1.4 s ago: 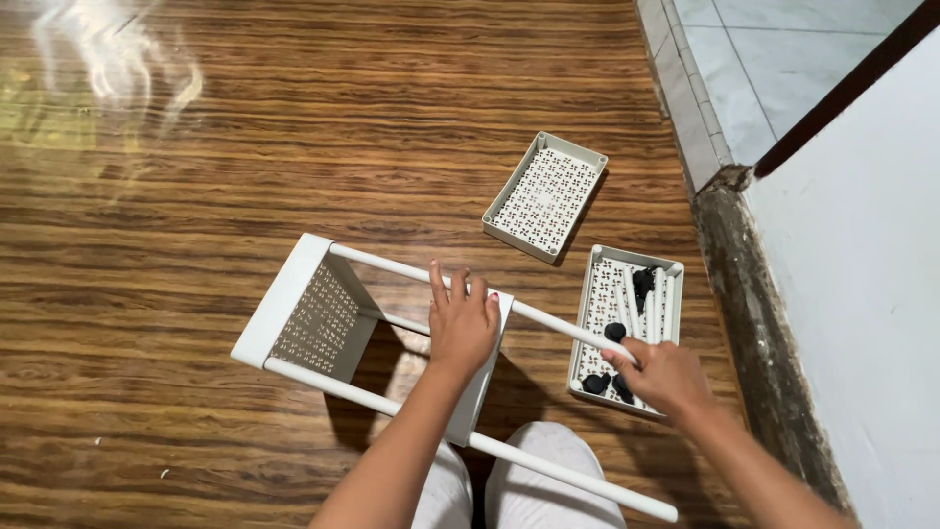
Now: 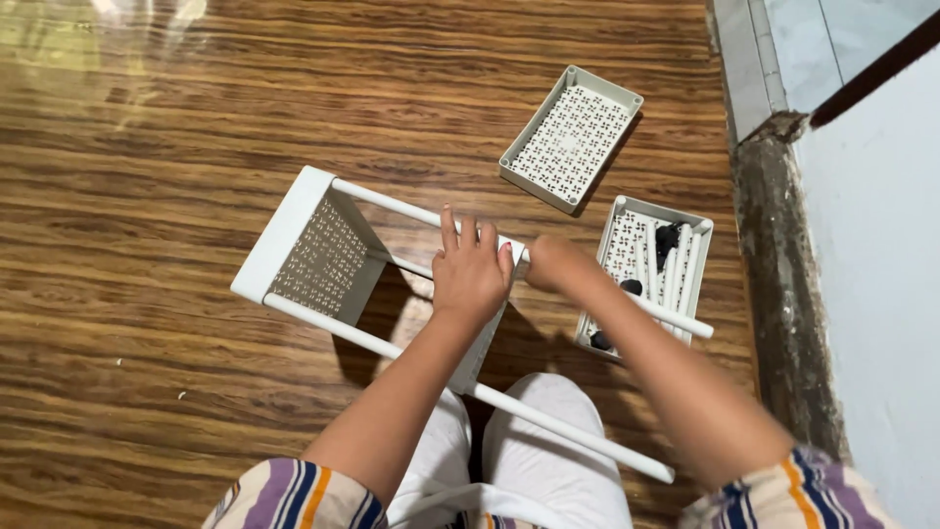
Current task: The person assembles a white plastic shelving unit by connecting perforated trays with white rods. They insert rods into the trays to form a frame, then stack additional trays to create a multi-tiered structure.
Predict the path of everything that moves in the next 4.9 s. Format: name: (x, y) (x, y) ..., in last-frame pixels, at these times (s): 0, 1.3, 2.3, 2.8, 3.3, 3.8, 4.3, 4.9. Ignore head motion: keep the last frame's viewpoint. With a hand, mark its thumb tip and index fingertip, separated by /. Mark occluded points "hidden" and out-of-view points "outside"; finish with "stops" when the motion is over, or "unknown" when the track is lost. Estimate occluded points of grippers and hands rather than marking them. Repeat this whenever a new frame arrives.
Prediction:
white plastic shelf frame: (379, 279) (368, 272) (371, 269) (366, 274) (368, 270) (368, 271) (370, 268) (405, 226)
white plastic rod: (617, 295) (612, 283) (605, 271) (607, 280) (604, 277) (612, 279) (610, 274) (625, 230)
left hand: (506, 248)/(489, 236) (509, 243)/(489, 229) (527, 254)/(485, 225) (518, 253)/(480, 225) (516, 252)/(478, 229) (507, 239)/(484, 228) (511, 235)/(490, 227) (507, 222)/(495, 192)
right hand: (533, 265)/(536, 261) (540, 262)/(561, 262) (554, 262)/(570, 294) (658, 289)/(708, 283) (716, 251)/(732, 235) (511, 244)/(530, 251) (538, 249)/(554, 249) (531, 230)/(548, 228)

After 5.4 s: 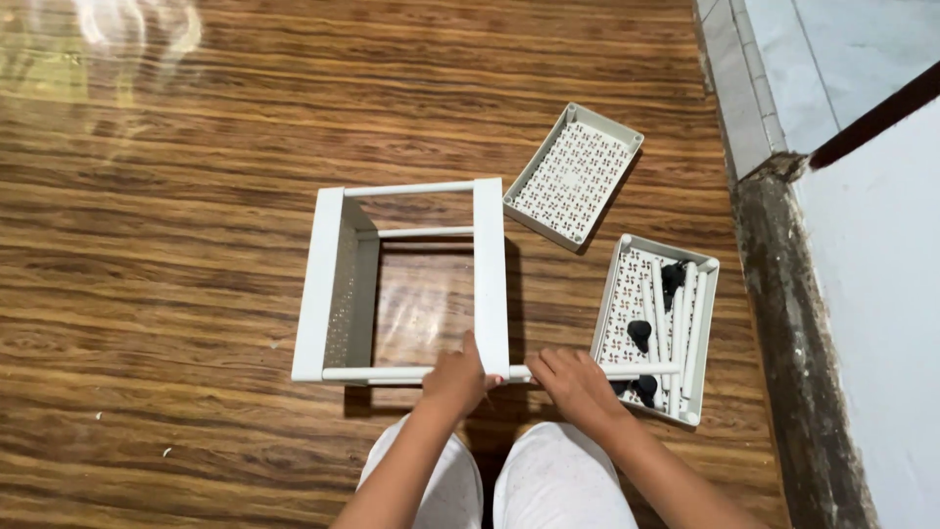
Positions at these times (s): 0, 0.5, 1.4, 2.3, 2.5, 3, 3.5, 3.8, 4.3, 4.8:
white plastic shelf frame: (408, 282) (377, 267) (361, 273) (367, 273) (364, 263) (347, 276) (337, 286) (325, 292) (330, 270) (336, 258)
white plastic rod: (599, 370) (558, 353) (544, 362) (541, 364) (543, 360) (537, 343) (536, 370) (514, 378) (499, 360) (506, 310)
left hand: (498, 375)/(468, 336) (446, 296)/(439, 309) (435, 300)/(428, 322) (434, 298)/(430, 315) (425, 295)/(421, 302) (447, 252)/(433, 213) (449, 269)/(425, 223) (432, 277)/(409, 255) (432, 265)/(405, 256) (431, 264)/(401, 253)
right hand: (536, 381)/(531, 367) (484, 363)/(500, 358) (463, 357)/(488, 374) (453, 257)/(453, 252) (455, 259)/(455, 252) (483, 344)/(473, 327) (458, 355)/(449, 344) (493, 381)/(485, 357) (534, 365)/(530, 352) (512, 280)/(507, 276)

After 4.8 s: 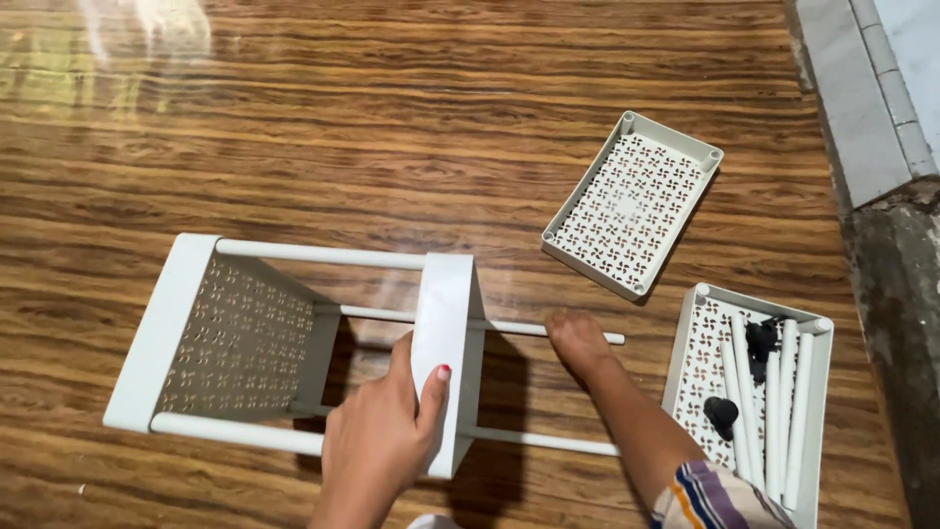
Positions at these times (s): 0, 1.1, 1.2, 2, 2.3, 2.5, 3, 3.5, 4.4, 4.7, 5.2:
white plastic shelf frame: (308, 353) (381, 356) (378, 362) (322, 386) (325, 375) (326, 373) (323, 384) (336, 382) stops
white plastic rod: (549, 441) (599, 472) (598, 475) (547, 517) (537, 514) (553, 509) outside outside outside outside outside
white plastic rod: hidden (805, 406) (803, 402) outside outside (639, 503) (621, 500) (630, 501) (629, 509) (622, 521) (620, 495)
left hand: (441, 367)/(406, 335) (429, 359)/(395, 327) (435, 355)/(401, 323) (464, 373)/(439, 347) (468, 373)/(439, 350) (465, 366)/(440, 358) (468, 378)/(447, 375) (468, 374)/(444, 397) (477, 378)/(448, 400) (474, 372)/(444, 395) (471, 373)/(445, 398)
right hand: (560, 333)/(554, 327) (768, 463)/(799, 456) (765, 471)/(784, 466) outside/(575, 492) outside/(568, 505) (574, 506)/(574, 474) (535, 474)/(557, 492) (510, 472)/(537, 465) (484, 464)/(513, 472) (496, 488)/(518, 476) (536, 473)/(576, 494)

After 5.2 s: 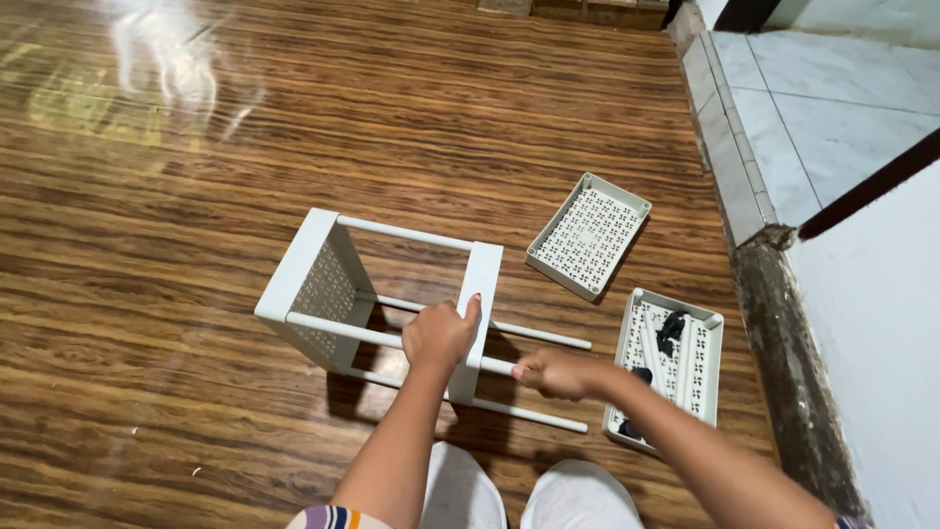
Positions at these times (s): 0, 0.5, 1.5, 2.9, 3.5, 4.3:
white plastic shelf frame: (385, 304) (389, 299) (380, 299) (378, 295) (377, 292) (399, 322)
white plastic rod: (529, 416) (510, 403) (525, 404) (526, 410) (494, 394) (553, 360)
white plastic rod: (567, 381) (571, 373) (558, 375) (553, 374) (564, 374) (598, 321)
left hand: (475, 298)/(453, 327) (478, 290)/(456, 320) (469, 296)/(448, 317) (466, 291)/(444, 320) (465, 286)/(448, 317) (489, 360)/(462, 356)
right hand: (514, 372)/(539, 385) (505, 366)/(515, 365) (555, 384)/(577, 386) (679, 352)/(675, 332) (481, 363)/(498, 367) (585, 245)/(562, 240)

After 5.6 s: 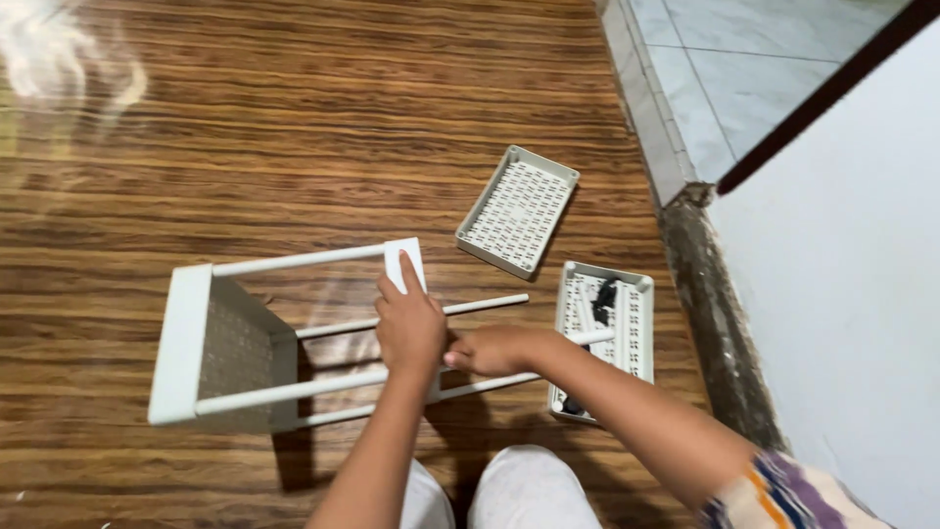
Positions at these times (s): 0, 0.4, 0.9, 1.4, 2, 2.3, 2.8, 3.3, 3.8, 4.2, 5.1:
white plastic shelf frame: (301, 338) (293, 350) (324, 337) (290, 346) (320, 384) (314, 378) (313, 373) stops
white plastic rod: (492, 384) (498, 383) (518, 368) (508, 375) (515, 460) (510, 460) (518, 444) (510, 431) (502, 418) (503, 411) (499, 406)
white plastic rod: (529, 350) (515, 351) (513, 353) (519, 362) (560, 450) (551, 441) (550, 432) (556, 425) (540, 428) (555, 413) (555, 414)
white plastic rod: hidden (598, 332) (598, 332) (609, 294) (547, 321) (543, 325) (537, 290) stops
left hand: (427, 299)/(398, 255) (417, 300)/(386, 254) (415, 297)/(385, 251) (418, 314)/(383, 257) (457, 377)/(427, 308) (451, 331)/(428, 284) (442, 314)/(426, 276) (449, 316)/(429, 277) (452, 325)/(420, 275) (453, 338)/(425, 275) (451, 340)/(428, 272)
right hand: (445, 368)/(457, 368) (625, 293)/(622, 295) (591, 387)/(606, 385) (615, 336)/(623, 315) (558, 332)/(558, 318) (563, 340)/(566, 332) (544, 294)/(550, 284) (529, 286)/(554, 304) (469, 301)/(482, 292) (459, 290)/(483, 299) (461, 296)/(487, 293)

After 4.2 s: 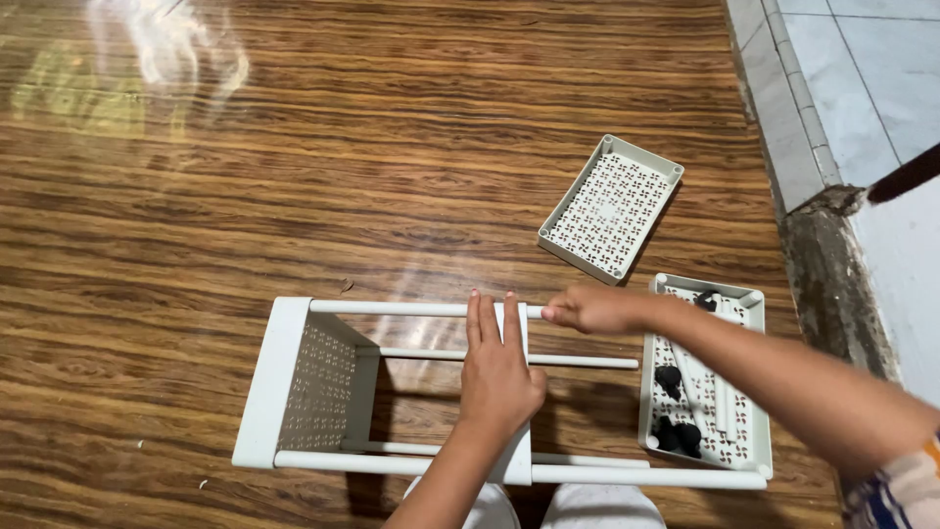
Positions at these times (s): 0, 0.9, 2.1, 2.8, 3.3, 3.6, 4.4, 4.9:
white plastic shelf frame: (389, 389) (387, 386) (371, 384) (375, 391) (371, 393) (368, 398) (366, 387) (369, 385)
white plastic rod: (585, 461) (580, 455) hidden hidden (566, 453) (570, 465) (572, 466) hidden
white plastic rod: (648, 476) (648, 479) (629, 475) (626, 480) (557, 476) (563, 485) (619, 485) (623, 487)
white plastic rod: (632, 316) (634, 316) (611, 315) (619, 319) (611, 317) (614, 323) stops
left hand: (531, 367)/(506, 295) (530, 369)/(509, 292) (513, 367)/(503, 296) (450, 315)/(437, 311) (440, 312)/(442, 313) (458, 305)/(451, 309) (524, 329)/(514, 295) (517, 333)/(513, 304)
right hand: (540, 311)/(566, 323) (542, 318)/(571, 316) (793, 248)/(757, 235) (572, 325)/(596, 318) (569, 315)/(610, 332) (579, 315)/(610, 334) (640, 309)/(651, 311) (529, 330)/(540, 321)

